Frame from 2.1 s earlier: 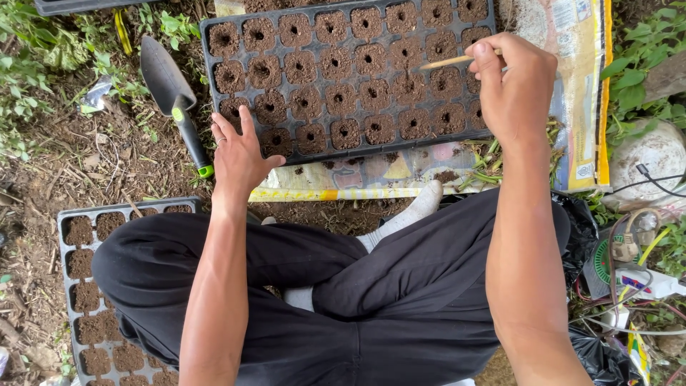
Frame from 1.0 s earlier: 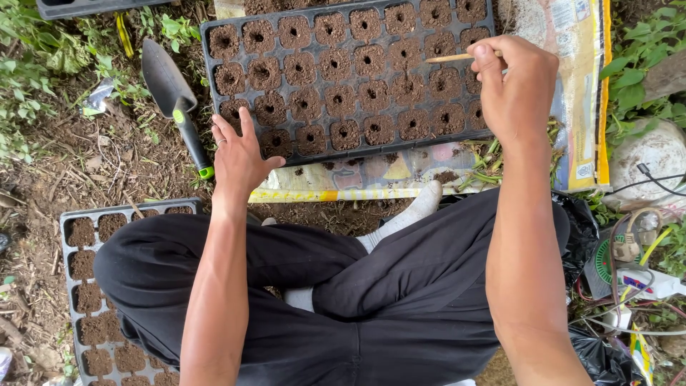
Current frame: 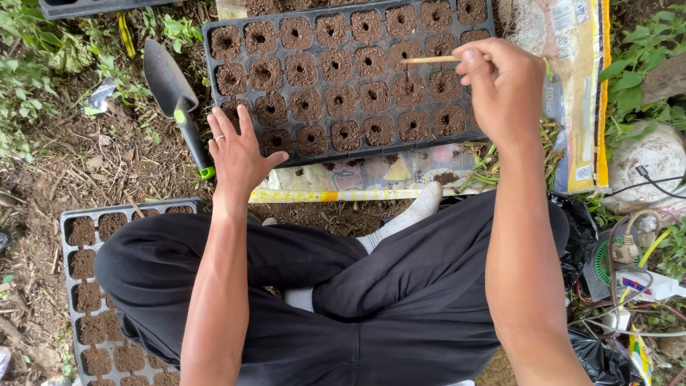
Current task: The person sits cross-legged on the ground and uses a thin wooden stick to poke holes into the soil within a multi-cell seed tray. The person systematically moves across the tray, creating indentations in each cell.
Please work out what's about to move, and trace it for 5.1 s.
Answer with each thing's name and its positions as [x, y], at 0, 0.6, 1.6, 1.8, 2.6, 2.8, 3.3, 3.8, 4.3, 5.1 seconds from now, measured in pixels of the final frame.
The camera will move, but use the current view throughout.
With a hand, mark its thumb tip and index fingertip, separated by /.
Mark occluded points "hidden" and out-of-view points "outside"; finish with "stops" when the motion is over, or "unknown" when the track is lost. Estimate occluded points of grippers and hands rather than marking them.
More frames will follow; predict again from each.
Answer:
thin wooden stick: [439, 59] [421, 69] [421, 71] [422, 70] [413, 78] [419, 72] [419, 72] [423, 67] [424, 69] [422, 73]
left hand: [287, 156]/[240, 107] [305, 164]/[276, 108] stops
right hand: [467, 55]/[456, 49] [439, 67]/[432, 61] [439, 67]/[431, 63] [437, 65]/[430, 62] [428, 76]/[420, 73] [437, 68]/[429, 66] stops

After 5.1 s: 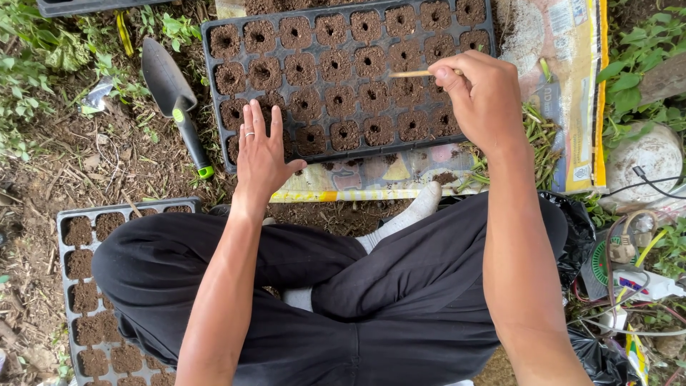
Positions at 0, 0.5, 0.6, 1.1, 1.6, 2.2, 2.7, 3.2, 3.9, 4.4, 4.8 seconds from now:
thin wooden stick: [421, 73] [423, 68] [420, 74] [415, 80] [414, 73] [415, 75] [418, 62] [409, 37] [399, 33] [398, 35] [394, 38]
right hand: [437, 70]/[430, 66] [438, 67]/[432, 63] [434, 71]/[427, 67] [432, 75]/[425, 69] [433, 72]/[424, 70] [433, 74]/[424, 69] [442, 58]/[427, 59] [436, 46]/[424, 42] [424, 42]/[413, 37] [421, 48]/[411, 44] [418, 49]/[405, 44]

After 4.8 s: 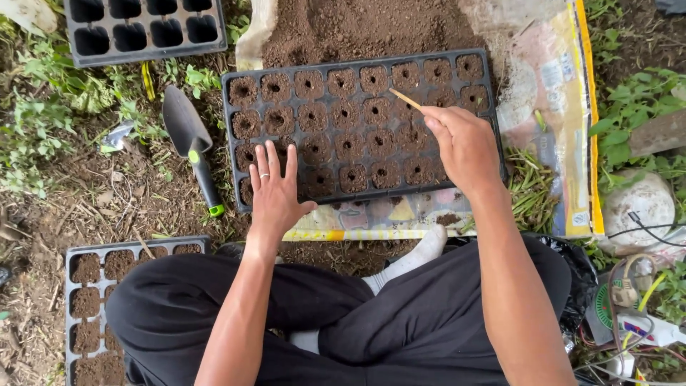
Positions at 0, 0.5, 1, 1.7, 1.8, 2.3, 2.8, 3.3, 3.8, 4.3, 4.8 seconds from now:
right hand: [433, 114]/[420, 108] [427, 118]/[413, 115] [433, 115]/[421, 110] [429, 115]/[419, 112] [435, 113]/[424, 109] [431, 115]/[420, 109] [435, 113]/[424, 109] [437, 116]/[428, 110] [436, 119]/[422, 116] [444, 118]/[434, 108] [437, 125]/[428, 113]

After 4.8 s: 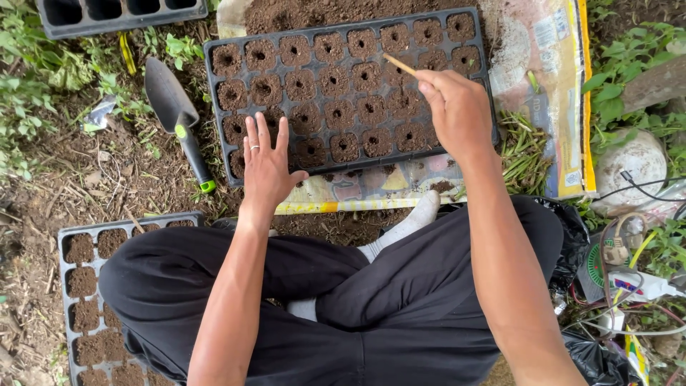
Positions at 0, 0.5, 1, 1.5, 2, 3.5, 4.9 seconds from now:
thin wooden stick: [406, 69] [408, 69] [405, 68] [411, 64] [406, 70] [401, 67] [371, 71]
left hand: [304, 175]/[281, 120] [305, 176]/[279, 120] [307, 176]/[273, 121] [307, 177]/[267, 119] [308, 174]/[255, 122] stops
right hand: [427, 85]/[418, 73] [431, 83]/[423, 72] [425, 82]/[418, 70] [433, 80]/[426, 66] [431, 81]/[425, 68] [427, 72]/[416, 69] [401, 80]/[385, 75]

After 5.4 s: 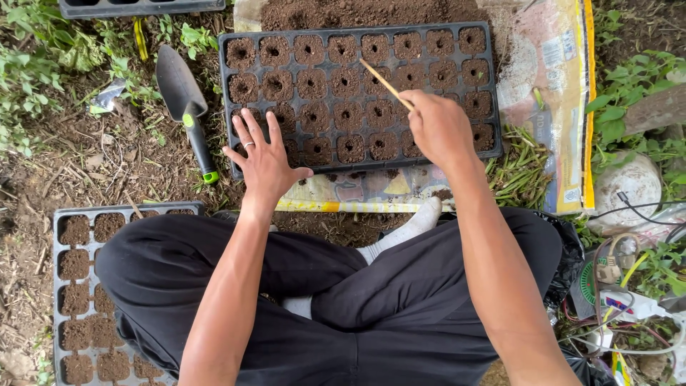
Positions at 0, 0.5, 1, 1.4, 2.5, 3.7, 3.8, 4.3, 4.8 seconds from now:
thin wooden stick: [388, 86] [378, 91] [381, 93] [386, 93] [385, 93] [381, 95] [385, 86] [382, 96] [383, 100]
right hand: [413, 109]/[401, 97] [401, 129]/[393, 109] [403, 130]/[394, 108] [410, 131]/[399, 107] [407, 129]/[396, 107] [406, 130]/[393, 108] [409, 129]/[397, 106] [407, 131]/[395, 110] [408, 134]/[395, 112]

